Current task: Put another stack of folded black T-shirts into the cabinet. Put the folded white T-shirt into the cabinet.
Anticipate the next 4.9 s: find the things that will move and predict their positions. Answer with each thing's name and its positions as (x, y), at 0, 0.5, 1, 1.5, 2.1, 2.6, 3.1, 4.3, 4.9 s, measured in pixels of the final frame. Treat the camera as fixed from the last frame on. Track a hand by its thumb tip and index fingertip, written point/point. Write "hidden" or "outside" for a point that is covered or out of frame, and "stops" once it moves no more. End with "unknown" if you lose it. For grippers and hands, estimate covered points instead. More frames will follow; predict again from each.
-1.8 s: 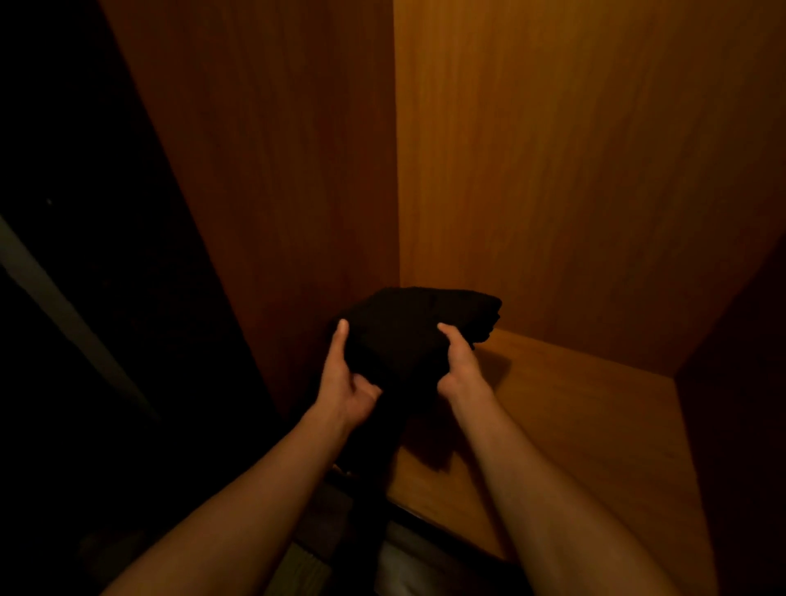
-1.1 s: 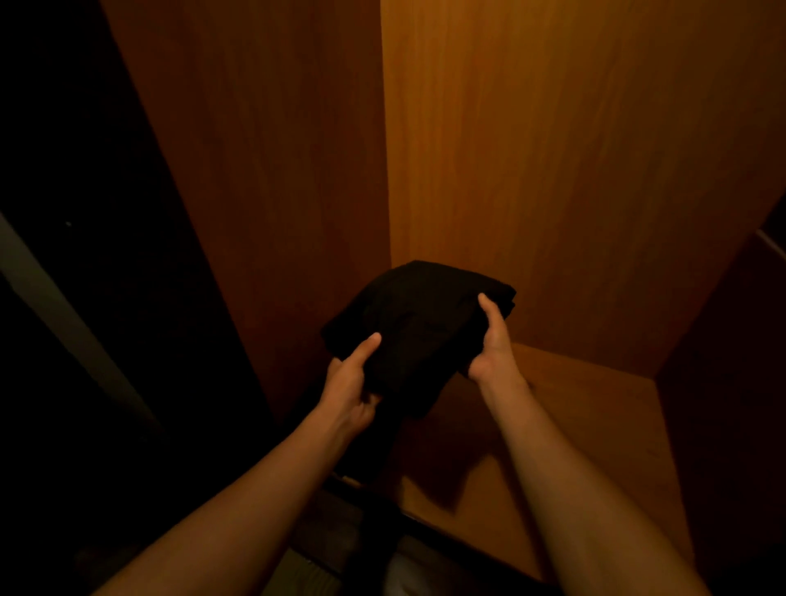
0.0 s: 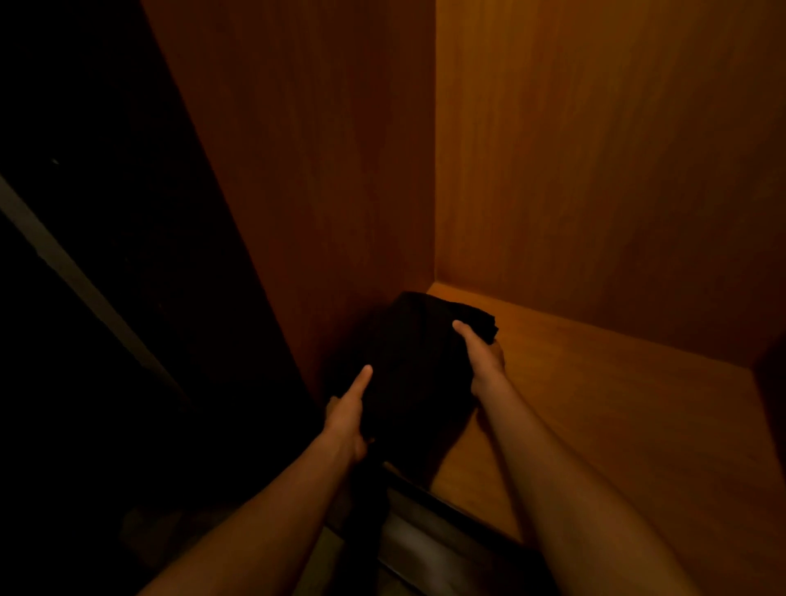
stack of folded black T-shirts: (415, 362) (401, 358) (397, 360) (399, 358) (398, 359) (402, 368) stops
left hand: (375, 368)/(365, 377) (369, 367)/(355, 368) (348, 358)/(355, 376) (352, 367)/(309, 377) (396, 360)/(376, 335) (400, 369)/(384, 338) (434, 270)/(403, 242) unknown
right hand: (453, 323)/(468, 335) (428, 311)/(449, 319) (446, 316)/(458, 326) (451, 315)/(483, 293) (425, 326)/(435, 305) (442, 338)/(446, 315) (493, 266)/(503, 243) unknown

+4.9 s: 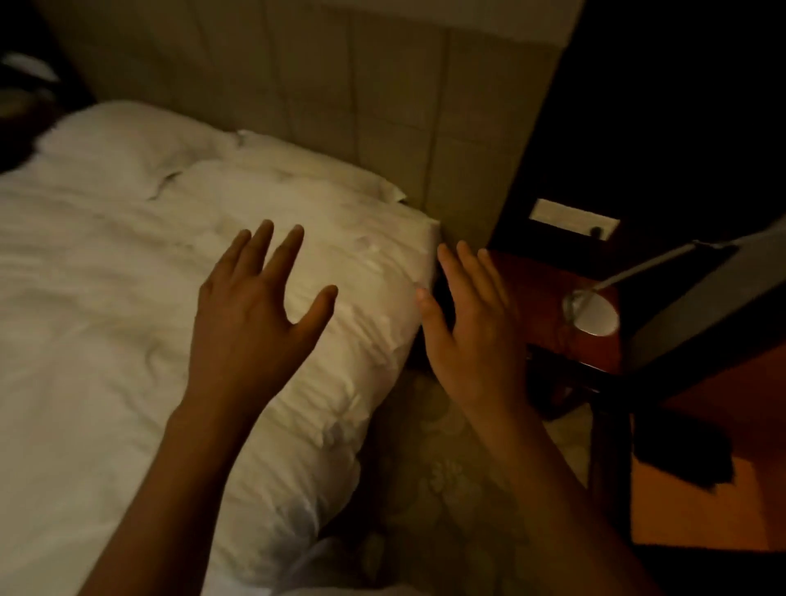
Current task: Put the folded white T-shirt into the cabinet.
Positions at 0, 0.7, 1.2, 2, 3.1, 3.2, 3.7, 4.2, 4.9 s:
folded white T-shirt: hidden outside outside outside (281, 468) (351, 446) (594, 356) (747, 401) (673, 458)
left hand: (333, 285)/(294, 225) outside outside outside (244, 464)/(242, 446) (320, 436)/(315, 416) (581, 329)/(569, 314) (756, 374)/(737, 361) (676, 442)/(679, 442)
right hand: (420, 286)/(441, 243) outside outside outside (288, 470)/(316, 435) (361, 448)/(385, 418) (611, 354)/(639, 363) (764, 404)/(780, 419) (687, 463)/(692, 477)

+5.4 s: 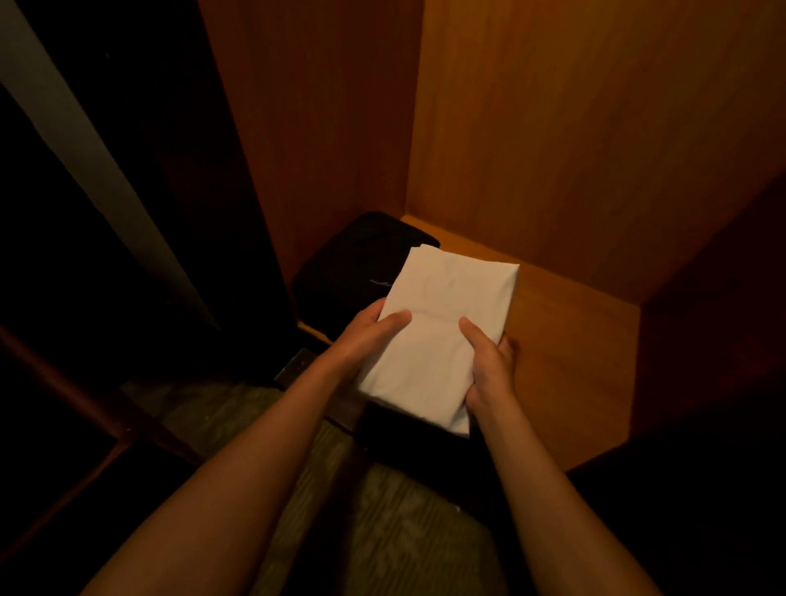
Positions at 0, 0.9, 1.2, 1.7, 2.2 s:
left hand: (409, 317)/(408, 306) (424, 340)/(401, 336) (432, 325)/(416, 295) (436, 351)/(426, 325) (403, 321)/(390, 292)
right hand: (456, 322)/(476, 322) (467, 340)/(475, 341) (461, 316)/(470, 319) (462, 326)/(471, 318) (434, 329)/(444, 308)

